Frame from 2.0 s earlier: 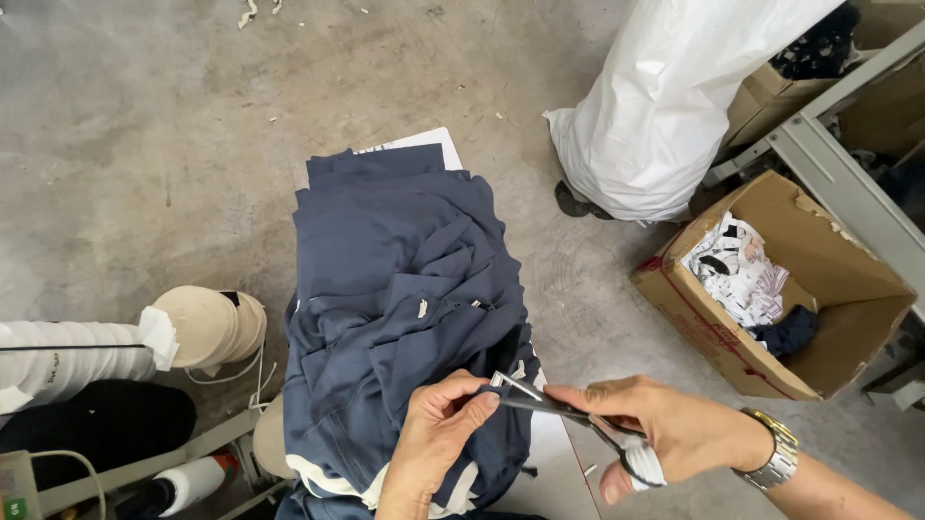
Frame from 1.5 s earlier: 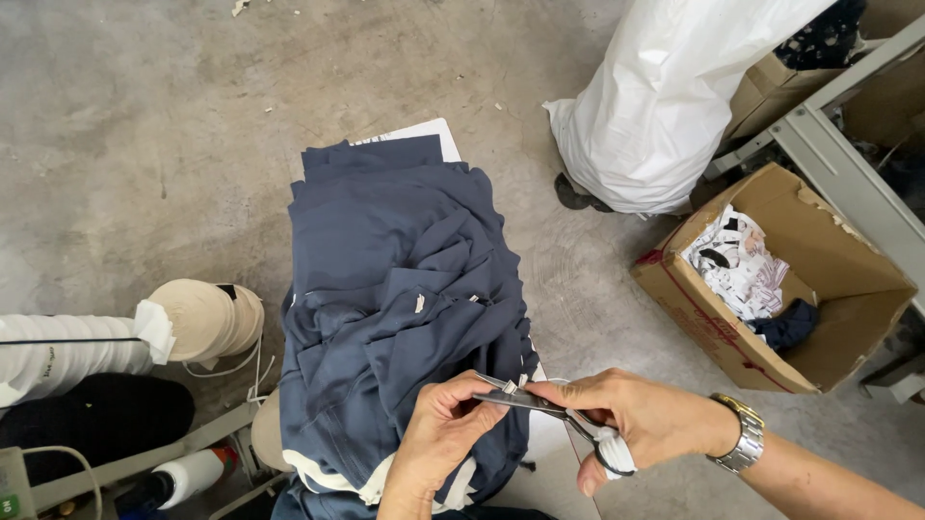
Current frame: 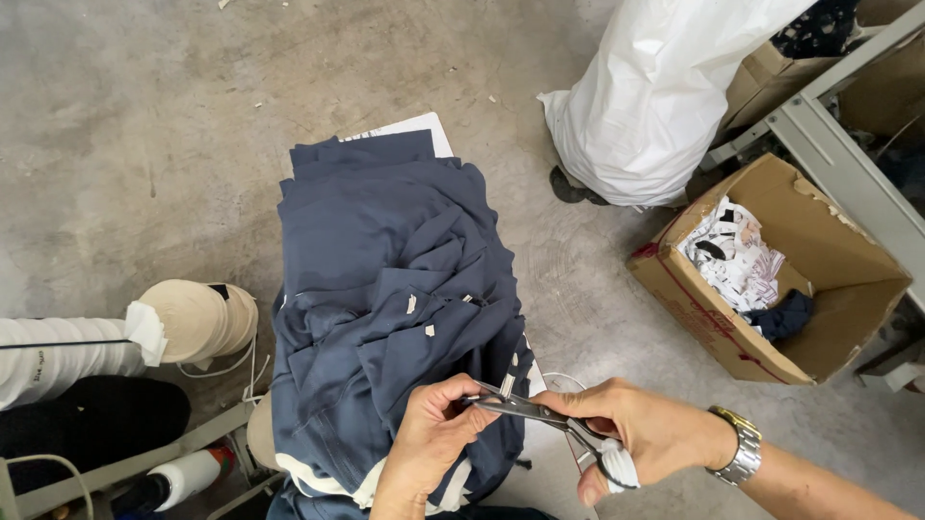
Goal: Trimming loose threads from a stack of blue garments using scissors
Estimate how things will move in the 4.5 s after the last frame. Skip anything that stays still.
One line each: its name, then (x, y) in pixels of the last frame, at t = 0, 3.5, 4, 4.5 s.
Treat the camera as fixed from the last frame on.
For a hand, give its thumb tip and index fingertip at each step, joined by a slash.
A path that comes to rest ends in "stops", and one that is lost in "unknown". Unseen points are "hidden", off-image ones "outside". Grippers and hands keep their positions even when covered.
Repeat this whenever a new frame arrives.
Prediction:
metal scissors with white-wrapped handle: (558, 420) hidden (659, 412) (525, 473)
blue garment with cream trim: hidden (427, 354) (439, 391) (451, 389)
left hand: (501, 406)/(500, 400) (519, 490)/(492, 399) (437, 423)/(393, 376) unknown

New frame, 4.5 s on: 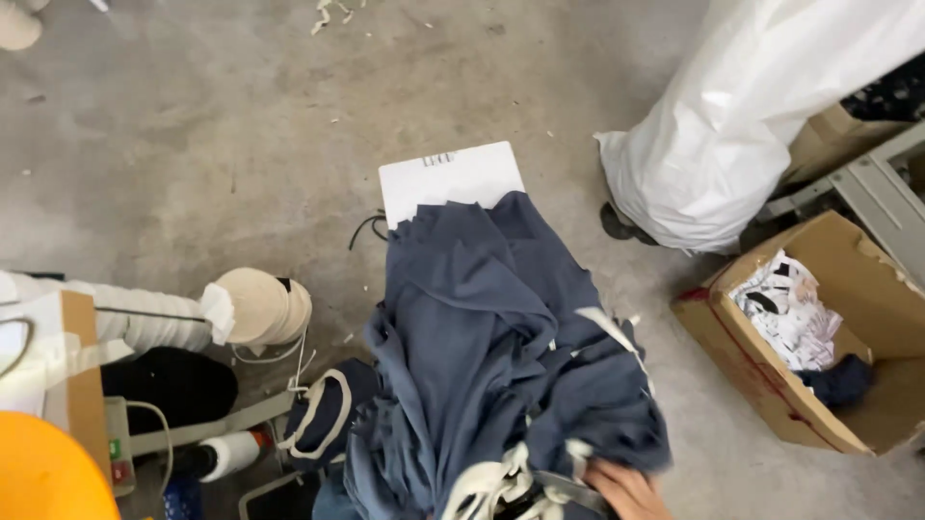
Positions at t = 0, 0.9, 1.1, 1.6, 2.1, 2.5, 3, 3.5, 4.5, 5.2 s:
metal scissors with white-wrapped handle: (567, 488) (560, 370) (548, 373) (581, 380) (513, 396) (582, 401) (578, 399) (597, 417) (570, 456) (557, 466)
blue garment with cream trim: (499, 397) (480, 419) (479, 423) (507, 420) (492, 446) (524, 476) (534, 483) (526, 473) (516, 483) (513, 490)
right hand: (584, 509)/(583, 451) (542, 395)/(538, 369) (525, 396)/(541, 397) (564, 405)/(571, 396) (510, 435)/(512, 415) (555, 439)/(563, 423) (556, 442)/(562, 427) (587, 451)/(583, 442) outside/(532, 437) outside/(512, 454)

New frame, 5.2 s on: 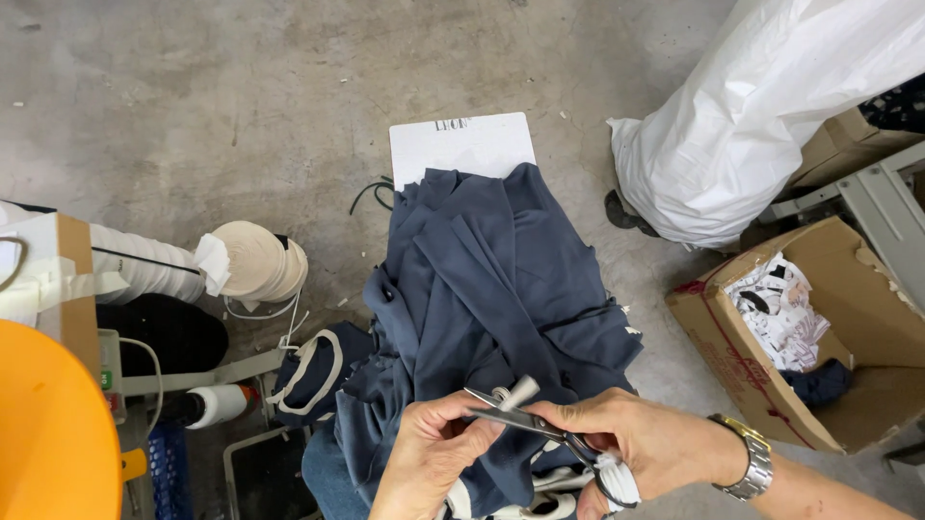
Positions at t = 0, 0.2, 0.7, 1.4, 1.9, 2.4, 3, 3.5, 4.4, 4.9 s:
metal scissors with white-wrapped handle: (556, 432) (555, 430) (556, 433) (602, 433) (574, 430) (695, 315) (668, 373) (660, 334) (570, 359) (536, 366)
blue garment with cream trim: (506, 455) (503, 454) (505, 460) (504, 453) (508, 460) (508, 410) (542, 388) (566, 355) (514, 365) (498, 325)
left hand: (503, 421)/(510, 412) (501, 419)/(507, 415) (501, 430)/(505, 417) (498, 424)/(513, 413) (517, 432)/(528, 419) (487, 381)/(471, 349) (579, 456)/(579, 456) (582, 354)/(584, 327) (516, 409)/(516, 397) unknown
right hand: (579, 519)/(511, 418) (574, 519)/(516, 414) (570, 511)/(513, 421) (639, 508)/(551, 417) (607, 519)/(526, 421) (670, 350)/(656, 308) (642, 366)/(650, 364) (634, 357)/(641, 337) (547, 396)/(546, 366) (541, 387)/(540, 387)

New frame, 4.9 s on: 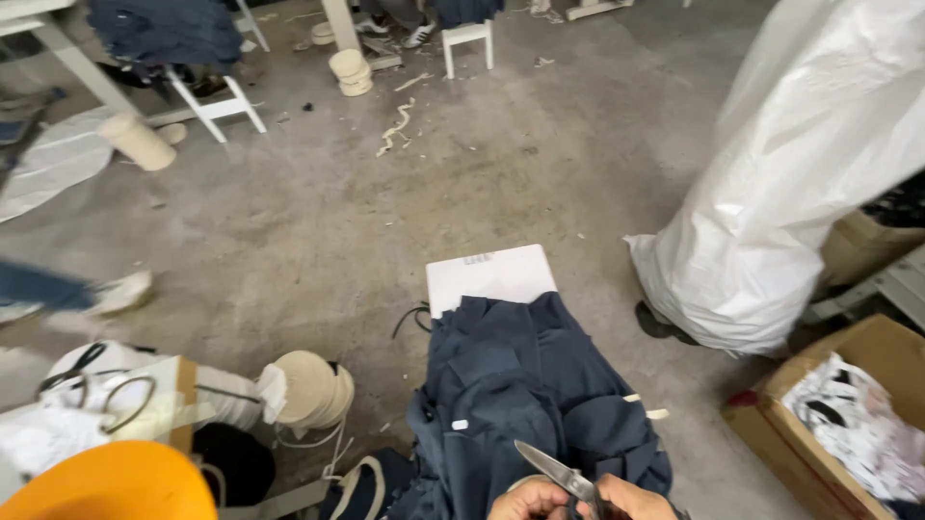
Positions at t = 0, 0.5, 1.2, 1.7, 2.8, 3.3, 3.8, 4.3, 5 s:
metal scissors with white-wrapped handle: (575, 484) (600, 494) (651, 514) outside (663, 495) (648, 472) (634, 451) outside outside
blue garment with cream trim: (535, 441) (559, 479) outside outside (589, 519) (583, 500) (578, 482) outside outside

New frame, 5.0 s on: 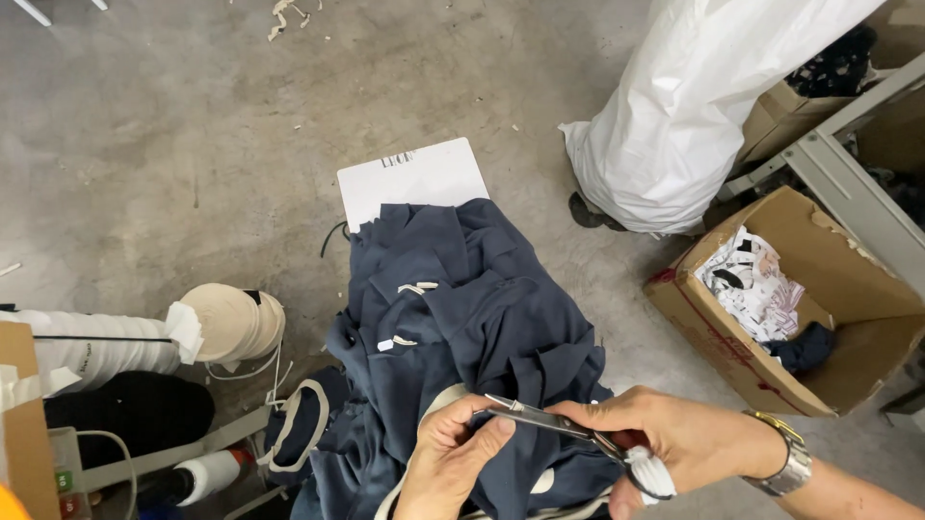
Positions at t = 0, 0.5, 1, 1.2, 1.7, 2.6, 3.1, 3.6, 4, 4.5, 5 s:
metal scissors with white-wrapped handle: (581, 432) (572, 432) (575, 440) (575, 442) (576, 445) (609, 408) (598, 421) (553, 471) (593, 386) (451, 315) (411, 413)
blue garment with cream trim: (513, 455) (514, 462) (516, 468) (517, 467) (519, 467) (491, 400) (488, 398) (459, 333) hidden hidden hidden
blue garment with cream trim: hidden hidden hidden hidden hidden hidden hidden hidden (448, 422) (430, 448) (423, 474)
left hand: (513, 421)/(519, 412) (517, 429)/(517, 418) (521, 436)/(522, 428) (523, 438)/(524, 428) (527, 445)/(530, 435) (593, 409)/(568, 389) (475, 445)/(477, 431) (426, 403)/(424, 397) (412, 396)/(423, 402) (387, 456)/(428, 407) (395, 458)/(411, 441)
right hand: outside/(537, 420) (596, 519)/(532, 410) outside/(530, 433) outside/(531, 436) outside/(535, 439) (592, 419)/(598, 413) (571, 438)/(575, 415) (538, 489)/(540, 487) (580, 415)/(588, 381) (471, 346)/(463, 327) (430, 444)/(426, 427)

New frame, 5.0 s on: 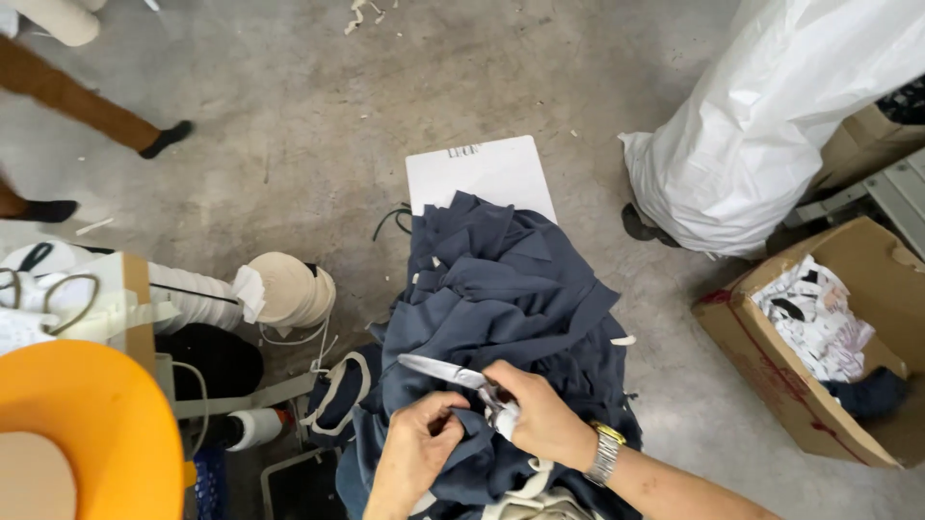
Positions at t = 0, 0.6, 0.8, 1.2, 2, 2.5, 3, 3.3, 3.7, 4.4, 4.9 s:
metal scissors with white-wrapped handle: (474, 381) (560, 363) (541, 372) (535, 375) (615, 443) (581, 436) (604, 401) (608, 424) (585, 430) (746, 316) (656, 400)
blue garment with cream trim: (477, 441) (494, 442) (494, 447) (494, 447) (516, 444) (524, 456) (537, 439) (520, 450) (525, 457) (498, 379) (519, 391)
left hand: (452, 422)/(468, 409) (477, 404)/(493, 397) (463, 396)/(477, 404) (462, 399)/(479, 404) (506, 403)/(514, 394) (530, 423)/(537, 412) (535, 432)/(535, 414) (513, 417)/(515, 407) (529, 423)/(530, 418) (451, 333)/(441, 313) (584, 444)/(594, 418)
right hand: (489, 412)/(488, 395) (548, 419)/(535, 377) (530, 411)/(535, 401) (523, 424)/(533, 401) outside/(563, 421) (597, 505)/(542, 408) (611, 488)/(569, 388) (632, 503)/(571, 399) (609, 500)/(541, 405) (710, 338)/(714, 311) (634, 426)/(635, 393)

